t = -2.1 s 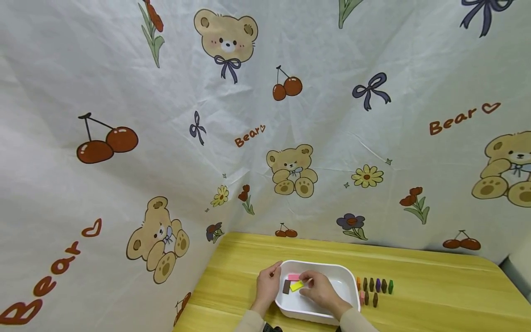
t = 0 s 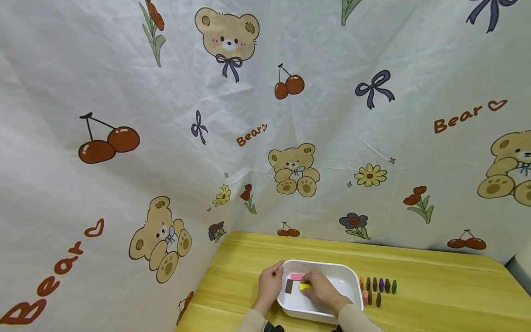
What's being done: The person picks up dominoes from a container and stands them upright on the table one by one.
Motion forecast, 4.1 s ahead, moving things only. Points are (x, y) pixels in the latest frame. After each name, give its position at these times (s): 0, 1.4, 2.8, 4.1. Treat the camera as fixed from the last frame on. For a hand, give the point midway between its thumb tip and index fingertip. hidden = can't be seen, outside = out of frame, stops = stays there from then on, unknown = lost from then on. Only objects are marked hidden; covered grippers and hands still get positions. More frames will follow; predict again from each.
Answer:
yellow domino: (305, 287) (307, 284) (326, 284) (344, 293)
right hand: (305, 290) (309, 288) (328, 290) (345, 299)

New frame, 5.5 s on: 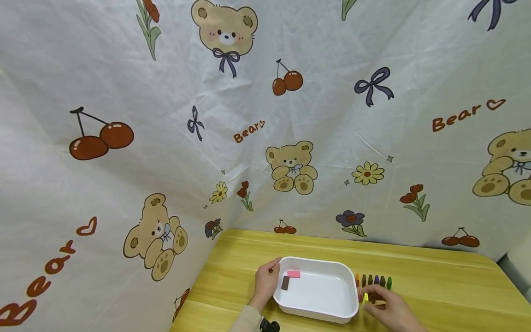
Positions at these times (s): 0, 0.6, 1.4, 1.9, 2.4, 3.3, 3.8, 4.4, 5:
yellow domino: (366, 298) (381, 301) (384, 302) (382, 296) stops
right hand: (365, 300) (379, 304) (384, 305) (383, 301) (383, 301) (389, 304) (387, 306) (360, 293) (336, 289)

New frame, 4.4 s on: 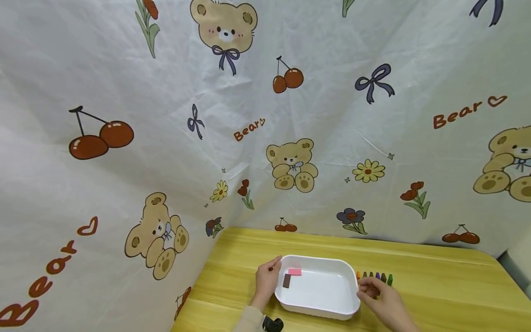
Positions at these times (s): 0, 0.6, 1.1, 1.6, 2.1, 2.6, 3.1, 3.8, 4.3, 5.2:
pink domino: (295, 271) (295, 271) (295, 271) (295, 271) (295, 271) (295, 271) (295, 273) (297, 275) (298, 277) (301, 282)
right hand: (362, 290) (338, 287) (328, 284) (320, 282) (313, 280) (306, 279) (301, 276) (301, 277) (299, 280) (301, 285)

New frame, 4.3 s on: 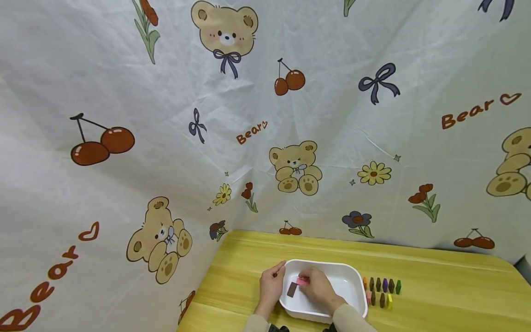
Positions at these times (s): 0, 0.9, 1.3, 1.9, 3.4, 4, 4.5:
pink domino: (302, 281) (305, 287) (304, 286) (308, 283) (318, 283) (327, 282) (335, 284)
right hand: (303, 285) (306, 290) (307, 289) (311, 286) (321, 288) (330, 287) (339, 290)

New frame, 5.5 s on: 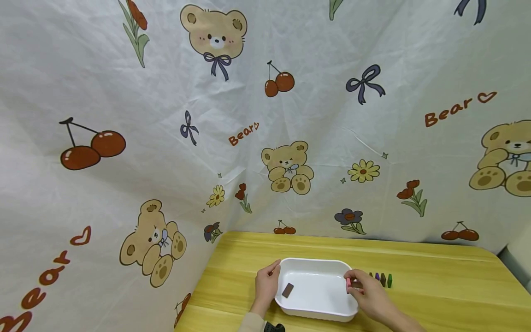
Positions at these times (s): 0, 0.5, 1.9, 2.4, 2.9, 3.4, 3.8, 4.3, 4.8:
pink domino: (348, 284) (358, 287) (382, 298) (388, 300) (389, 296) stops
right hand: (350, 287) (361, 290) (383, 301) (389, 303) (389, 298) (390, 296) (392, 296) stops

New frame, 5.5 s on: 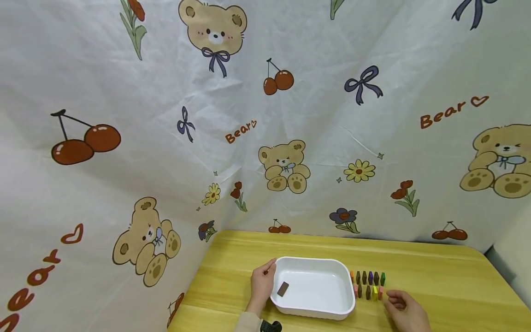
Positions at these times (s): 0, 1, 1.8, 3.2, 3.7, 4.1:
right hand: (389, 299) (351, 284) (329, 283) (300, 283) (294, 284) (286, 289)

